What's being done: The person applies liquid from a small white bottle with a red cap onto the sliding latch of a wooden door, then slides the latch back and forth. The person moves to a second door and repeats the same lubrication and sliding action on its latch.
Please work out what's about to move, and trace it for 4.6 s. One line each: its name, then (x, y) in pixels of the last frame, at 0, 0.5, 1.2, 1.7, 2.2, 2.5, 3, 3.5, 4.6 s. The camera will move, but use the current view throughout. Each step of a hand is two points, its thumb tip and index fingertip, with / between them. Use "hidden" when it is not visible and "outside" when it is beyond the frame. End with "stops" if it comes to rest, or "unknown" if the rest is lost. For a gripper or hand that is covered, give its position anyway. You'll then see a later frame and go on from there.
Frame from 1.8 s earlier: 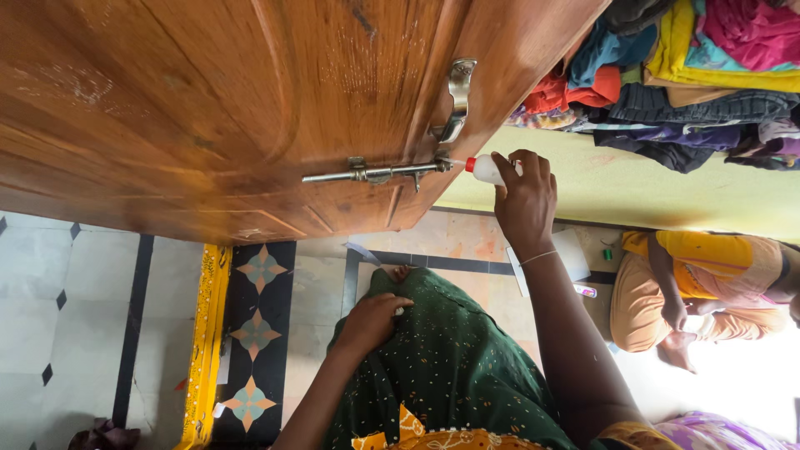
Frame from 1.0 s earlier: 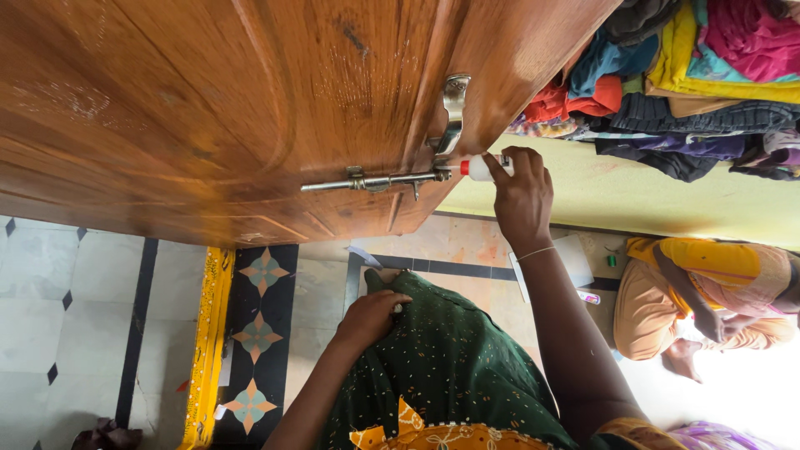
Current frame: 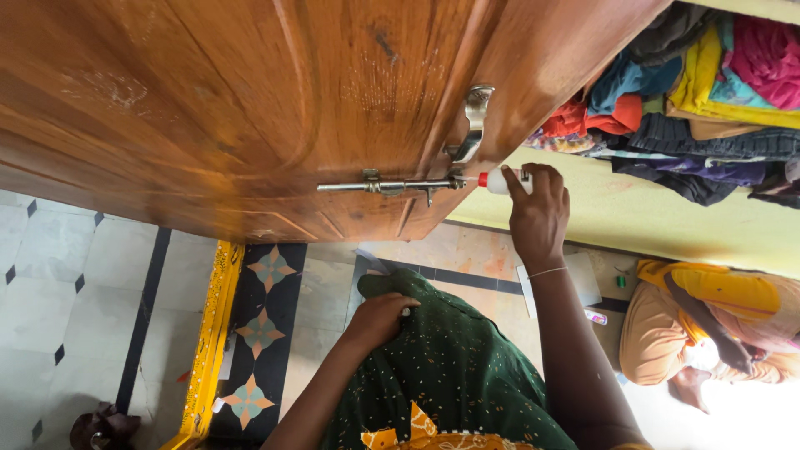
small white bottle with red cap: (501, 181) (429, 194) (418, 184) (418, 183) (457, 191) (548, 161) (583, 140) (568, 128) (569, 129)
right hand: (518, 192)/(506, 171) (437, 208)/(432, 182) (435, 192)/(416, 170) (431, 194)/(417, 171) (455, 203)/(465, 176) (532, 173)/(567, 150) (580, 152)/(570, 137) (565, 138)/(551, 121) (566, 138)/(557, 119)

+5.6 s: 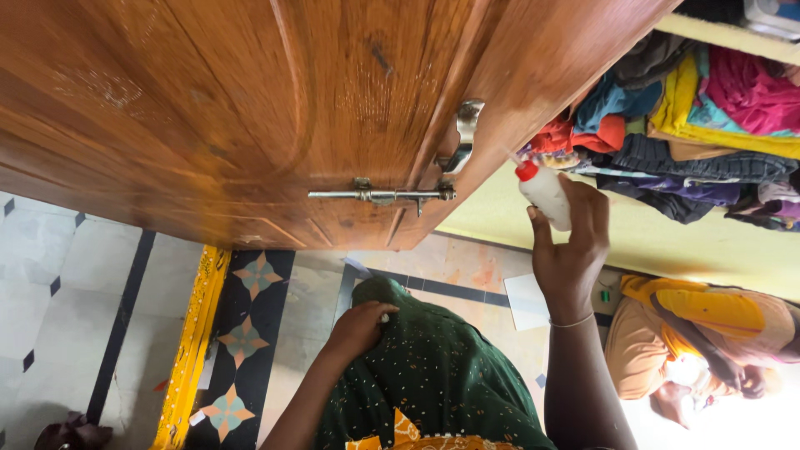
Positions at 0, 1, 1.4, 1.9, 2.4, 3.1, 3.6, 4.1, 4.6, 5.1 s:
small white bottle with red cap: (544, 194) (491, 204) (487, 197) (491, 198) (480, 193) (491, 210) (349, 283) (268, 365) (282, 339) (312, 287)
steel sliding latch bolt with dark hasp: (381, 195) (381, 195) (381, 195) (381, 195) (381, 195) (381, 195) (381, 195) (381, 195) (381, 197) (411, 198)
small crumpled whitish cloth: (384, 318) (389, 322) (389, 319) (390, 318) (394, 317) (389, 321) (337, 334) (267, 385) hidden hidden
left hand: (373, 326)/(395, 310) (380, 327)/(400, 315) (377, 329)/(400, 314) (378, 325)/(400, 312) (386, 322)/(405, 311) (379, 328)/(399, 316) (355, 336)/(329, 297) (290, 368)/(268, 345) (296, 344)/(281, 320) (331, 286)/(320, 269)
right hand: (536, 209)/(561, 178) (494, 222)/(496, 193) (502, 213)/(489, 188) (497, 218)/(496, 187) (488, 210)/(481, 182) (492, 225)/(498, 193) (356, 306)/(357, 272) (381, 232)/(408, 205) (369, 215)/(379, 211) (398, 220)/(407, 214)

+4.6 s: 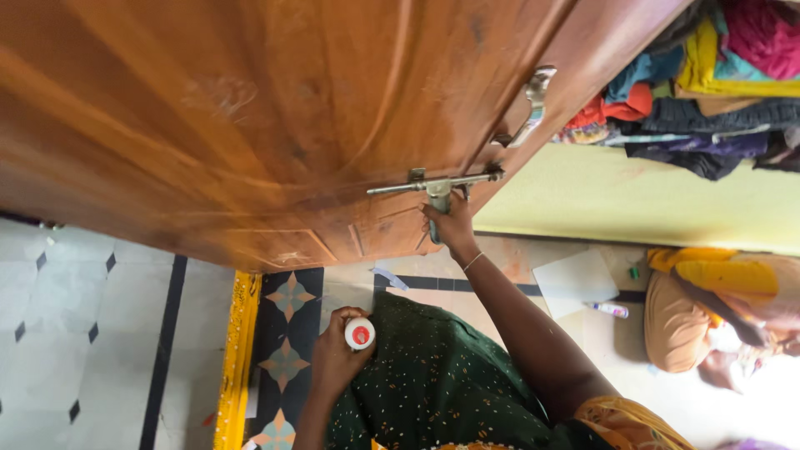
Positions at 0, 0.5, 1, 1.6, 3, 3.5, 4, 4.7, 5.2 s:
small white bottle with red cap: (360, 334) (388, 276) (356, 238) (251, 222) (120, 293) outside outside outside outside
brown wooden door: (356, 112) (362, 112) (349, 106) (351, 111) (307, 335) (216, 365) (107, 390) outside outside
steel sliding latch bolt with dark hasp: (436, 185) (464, 182) (435, 186) (437, 197) outside outside outside outside outside
left hand: (374, 337)/(356, 315) (405, 273)/(394, 257) (377, 239)/(369, 219) (281, 224)/(272, 206) (164, 316)/(175, 294) outside outside outside outside
right hand: (421, 207)/(429, 203) (450, 208)/(456, 202) (424, 211)/(435, 207) (425, 220)/(440, 221) outside outside outside outside outside

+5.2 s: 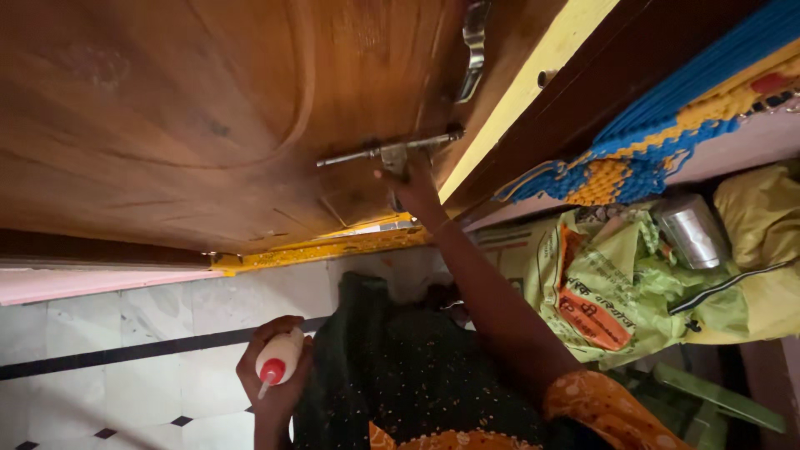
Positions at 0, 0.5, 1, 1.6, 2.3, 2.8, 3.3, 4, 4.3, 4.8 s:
small white bottle with red cap: (279, 357) (288, 345) (275, 321) (430, 92) (483, 100) (489, 118) (489, 129) (335, 221) (235, 225) (218, 172)
brown wooden door: (256, 106) (248, 99) (250, 93) (241, 70) (254, 113) (250, 127) (255, 131) (266, 92) (274, 89) (282, 62)
steel sliding latch bolt with dark hasp: (391, 150) (392, 139) (393, 141) (364, 149) (373, 167) (374, 178) (383, 176) (399, 169) stops
left hand: (309, 340)/(292, 322) (311, 328)/(299, 311) (302, 309)/(291, 290) (450, 120)/(444, 86) (491, 140)/(493, 94) (492, 157)/(494, 116) (490, 165)/(492, 114) (351, 219)/(338, 193) (256, 196)/(183, 179) (220, 160)/(149, 135)
right hand: (379, 176)/(389, 173) (385, 163)/(387, 155) (381, 151)/(389, 159) (383, 143)/(388, 144) (397, 159)/(401, 155) (399, 166)/(401, 157) (411, 167)/(411, 158) (418, 206)/(417, 196) (457, 164)/(477, 145) (440, 73)/(501, 21)

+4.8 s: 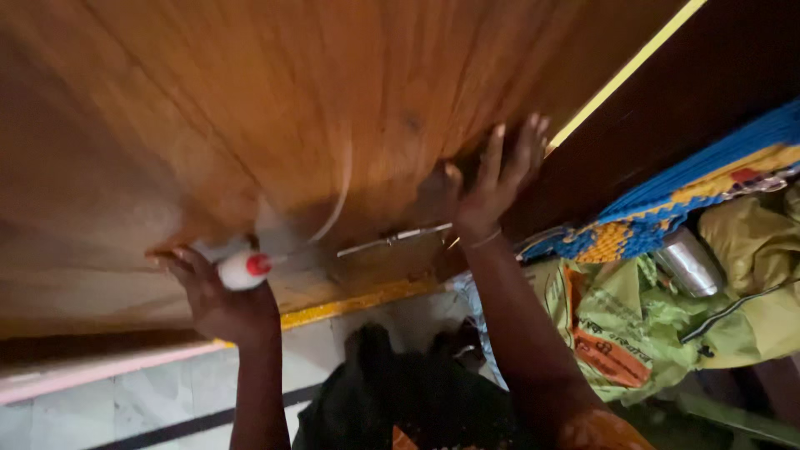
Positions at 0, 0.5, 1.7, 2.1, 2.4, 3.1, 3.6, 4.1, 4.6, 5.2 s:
small white bottle with red cap: (242, 269) (219, 268) (114, 248) (110, 222) (88, 202) (121, 298) (235, 432) outside outside outside
brown wooden door: (300, 162) (272, 171) (163, 112) (87, 83) (20, 47) (3, 80) outside (114, 282) hidden hidden
left hand: (243, 256)/(179, 244) (238, 256)/(170, 235) (151, 231)/(52, 226) (134, 203)/(44, 217) (108, 179)/(25, 203) (127, 272)/(63, 319) (221, 404)/outside outside outside outside
right hand: (451, 167)/(501, 123) (428, 132)/(475, 90) (302, 146)/(278, 95) (245, 91)/(218, 53) (174, 56)/(155, 36) (120, 49)/(81, 25) (56, 156)/(56, 121) outside outside outside

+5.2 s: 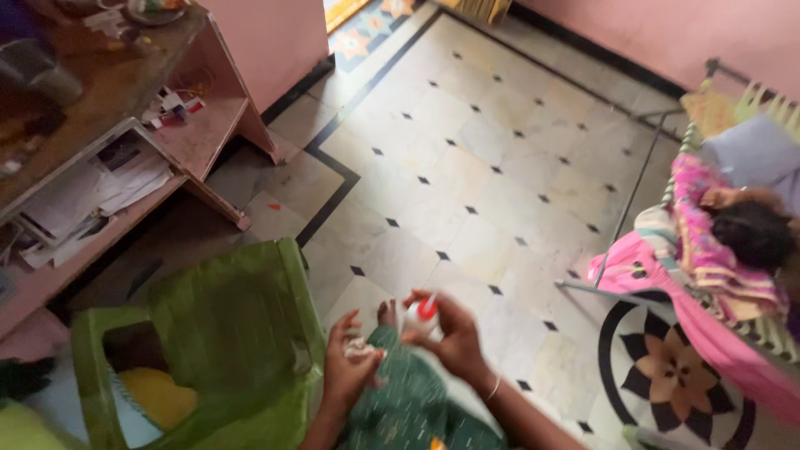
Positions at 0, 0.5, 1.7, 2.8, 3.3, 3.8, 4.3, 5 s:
small white bottle with red cap: (420, 319) (506, 116) outside outside outside outside outside outside
small crumpled whitish cloth: (359, 349) (410, 151) outside hidden hidden hidden hidden hidden
left hand: (376, 350)/(358, 314) (429, 156)/(419, 126) outside outside outside outside outside outside
right hand: (405, 340)/(413, 292) (507, 108)/(512, 98) outside outside outside outside outside outside

